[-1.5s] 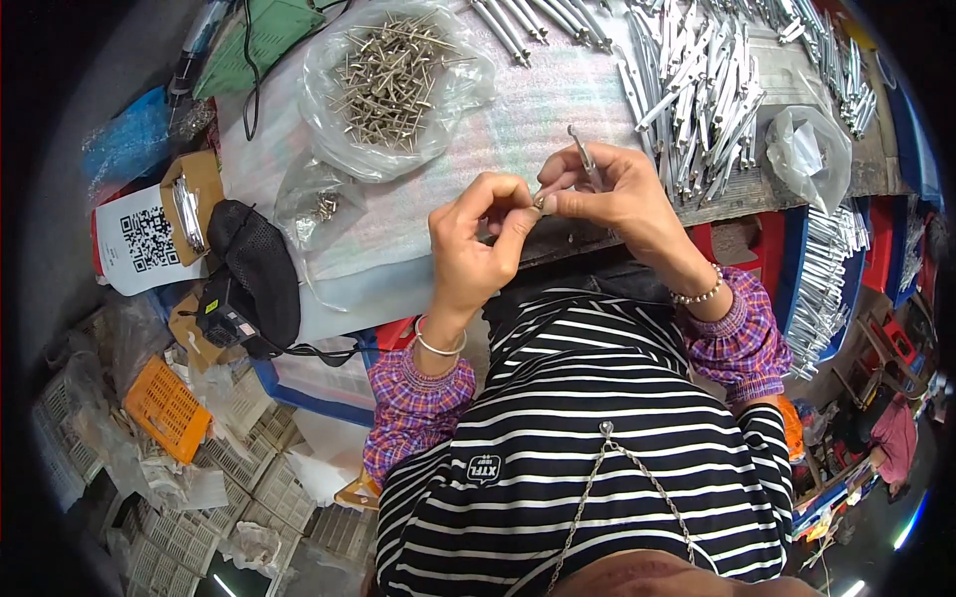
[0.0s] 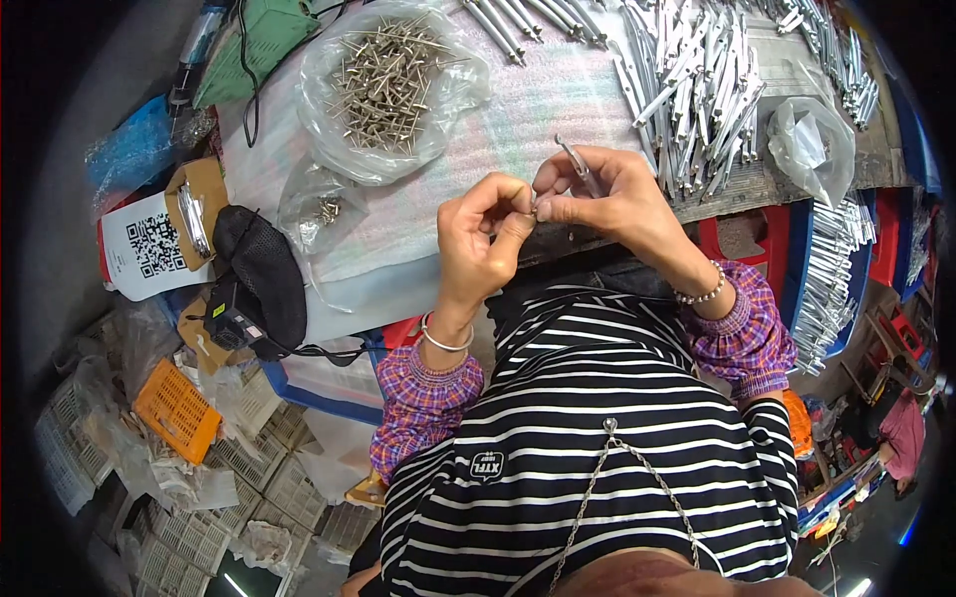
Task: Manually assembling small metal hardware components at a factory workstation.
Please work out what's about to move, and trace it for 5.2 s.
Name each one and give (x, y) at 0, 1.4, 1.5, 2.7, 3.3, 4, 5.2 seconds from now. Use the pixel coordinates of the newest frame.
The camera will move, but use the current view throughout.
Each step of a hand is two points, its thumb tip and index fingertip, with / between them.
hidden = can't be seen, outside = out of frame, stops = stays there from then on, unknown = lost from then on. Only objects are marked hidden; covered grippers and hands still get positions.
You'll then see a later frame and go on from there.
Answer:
flat silver metal strip: (587, 175) (594, 179) (595, 179) (588, 188) (589, 190) (627, 196) (631, 219)
small round metal fitting: (533, 207) (526, 207) (526, 206) (515, 199) (482, 221) (490, 207) (577, 218)
left hand: (531, 211)/(525, 211) (518, 207)/(513, 200) (520, 207)/(515, 201) (510, 199)/(511, 198) (472, 219)/(477, 214) (482, 209)/(489, 197) (565, 215)/(569, 206)
right hand: (543, 208)/(544, 193) (554, 207)/(554, 191) (554, 207)/(554, 192) (561, 203)/(558, 190) (565, 214)/(554, 201) (588, 205)/(577, 205) (593, 221)/(582, 209)

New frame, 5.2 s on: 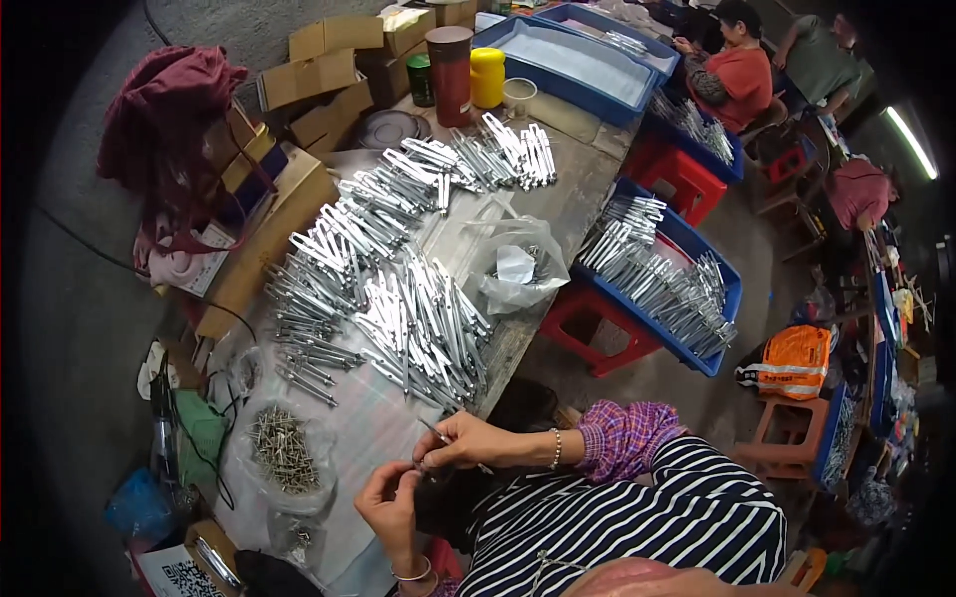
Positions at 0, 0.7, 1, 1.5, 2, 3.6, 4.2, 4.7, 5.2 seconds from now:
flat silver metal strip: (450, 443) (444, 441) (447, 435) (445, 433) (441, 438) (450, 434) (453, 439) (447, 445) (449, 471)
left hand: (411, 472)/(408, 466) (413, 472)/(409, 467) (411, 472)/(406, 464) (417, 473)/(411, 465) (417, 476)/(412, 470) (428, 470)/(420, 461) (420, 467)/(413, 460) (420, 464)/(414, 456) (429, 470)/(430, 461)
right hand: (426, 464)/(419, 461) (425, 461)/(418, 460) (426, 460)/(419, 455) (426, 460)/(422, 455) (426, 467)/(420, 460) (430, 460)/(422, 450) (441, 430)/(419, 430) (445, 443)/(432, 437) (470, 460)/(451, 457)

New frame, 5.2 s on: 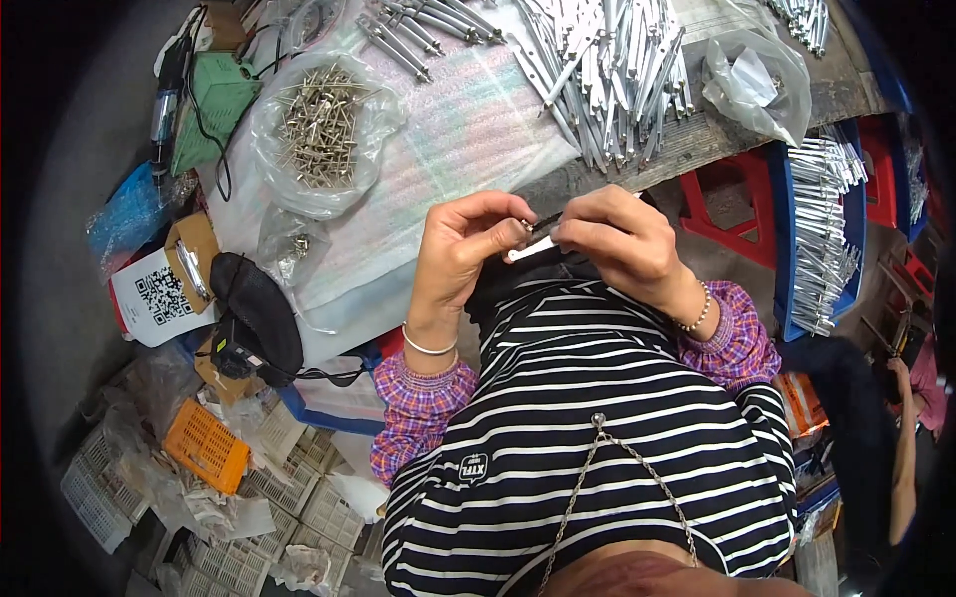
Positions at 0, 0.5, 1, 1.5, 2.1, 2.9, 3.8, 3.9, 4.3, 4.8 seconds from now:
flat silver metal strip: (550, 242) (557, 224) (571, 217) (576, 208) (569, 221) (548, 247) (538, 255) (537, 255) (539, 247) (533, 239)
small round metal fitting: (526, 225) (521, 224) (531, 212) (534, 211) (529, 220) (530, 239) (528, 249) (528, 249) (532, 240) (526, 233)
left hand: (521, 225)/(526, 214) (525, 224)/(530, 214) (528, 212)/(531, 202) (531, 210)/(534, 200) (525, 220)/(528, 210) (530, 237)/(528, 232) (521, 250)/(527, 239) (520, 248)/(525, 235) (513, 246)/(521, 231) (515, 245)/(518, 227)
right hand: (581, 243)/(567, 228) (572, 231)/(566, 215) (577, 204)/(556, 194) (580, 208)/(564, 196) (573, 235)/(573, 212) (568, 255)/(563, 239) (555, 261)/(557, 242) (556, 260)/(557, 242) (558, 252)/(559, 233) (548, 246)/(554, 229)

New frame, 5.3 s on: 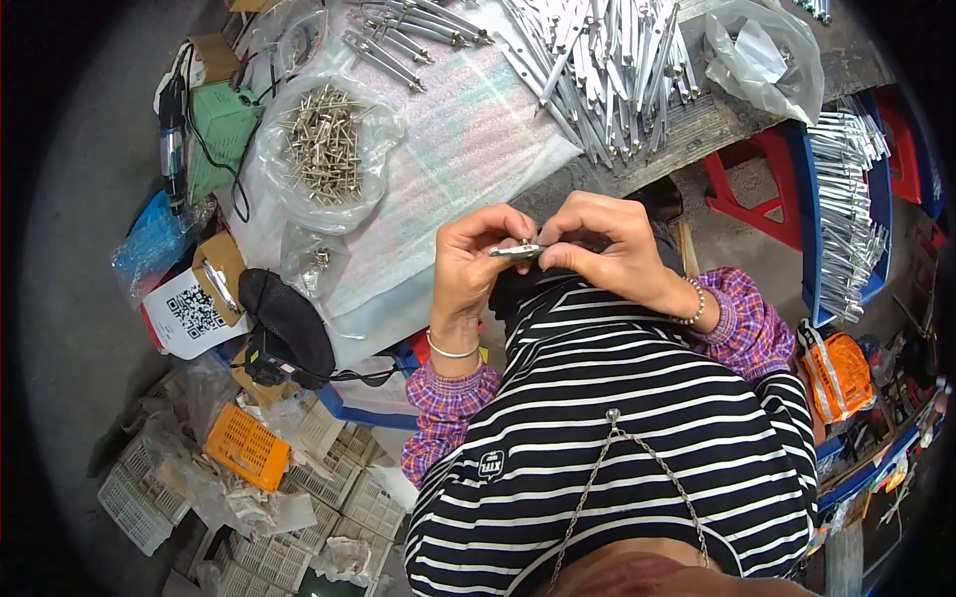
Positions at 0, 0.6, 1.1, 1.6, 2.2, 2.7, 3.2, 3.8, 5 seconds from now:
flat silver metal strip: (538, 251) (527, 268) (528, 271) (530, 248) (527, 234) (527, 223) (526, 221) (509, 230) (502, 210)
small round metal fitting: (526, 242) (520, 261) (521, 266) (525, 242) hidden hidden hidden hidden hidden
left hand: (525, 244)/(523, 237) (519, 255)/(520, 253) (525, 260)/(521, 256) (528, 256)/(520, 234) (513, 236)/(511, 227) (523, 222)/(518, 212) (522, 214)/(515, 206) (499, 219)/(493, 212) (488, 199)/(486, 193)
right hand: (549, 256)/(552, 240) (544, 277)/(547, 256) (545, 276)/(551, 260) (548, 255)/(555, 244) (543, 249)/(551, 231) (543, 238)/(549, 219) (541, 240)/(547, 214) (519, 246)/(525, 220) (517, 235)/(523, 216)

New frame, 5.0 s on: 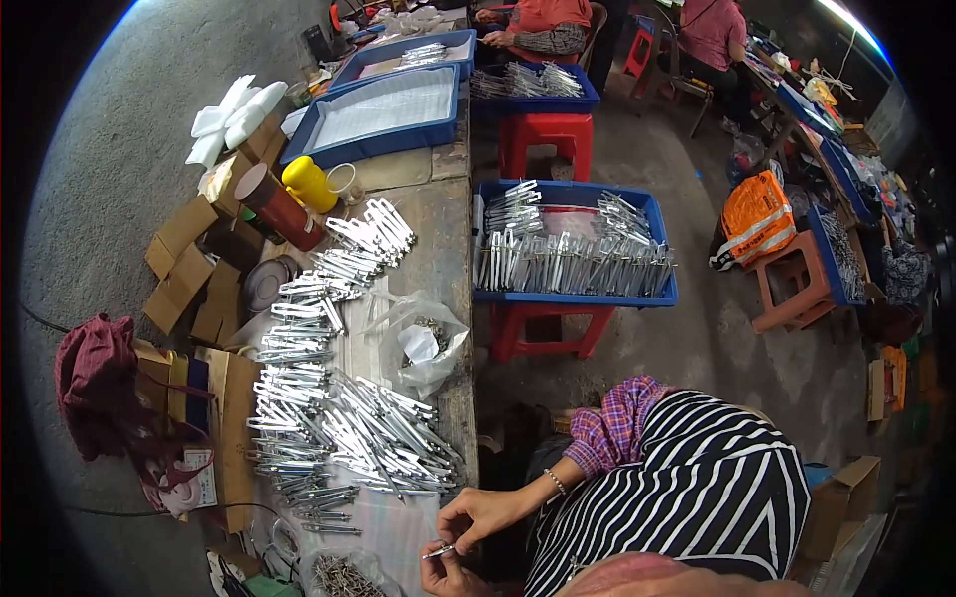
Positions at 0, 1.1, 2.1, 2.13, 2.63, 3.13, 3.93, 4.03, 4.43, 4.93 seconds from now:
flat silver metal strip: (448, 548) (446, 544) (443, 542) (443, 543) (443, 550) (446, 553) (463, 557) (465, 558) (465, 561) (445, 555)
left hand: (441, 548)/(440, 545) (436, 544)/(433, 542) (436, 544)/(434, 544) (436, 544)/(434, 544) (435, 553)/(437, 556) (438, 554)/(439, 556) (454, 557)/(455, 553) (452, 556)/(458, 553) (450, 559)/(459, 556) (446, 556)/(448, 558)

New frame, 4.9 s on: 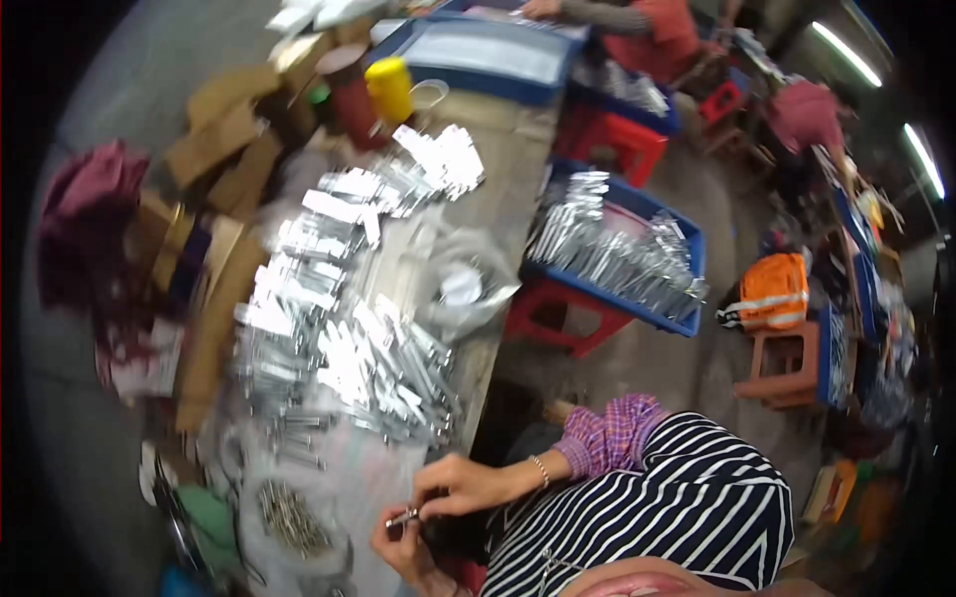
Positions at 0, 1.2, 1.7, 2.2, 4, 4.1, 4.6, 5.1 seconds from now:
flat silver metal strip: (414, 513) (407, 528) (408, 532) (406, 538) (393, 539) (393, 531) (402, 516) (404, 515)
left hand: (413, 514)/(412, 517) (397, 525)/(394, 521) (398, 533)/(395, 525) (394, 536)/(393, 532) (376, 541)/(366, 528) (378, 538)/(367, 523) (387, 518)/(380, 507) (388, 515)/(380, 509)
right hand: (427, 514)/(423, 504) (421, 532)/(407, 516) (421, 534)/(406, 520) (420, 537)/(407, 527) (349, 522)/(340, 510) (359, 520)/(347, 507) (417, 516)/(406, 508) (421, 515)/(412, 500)

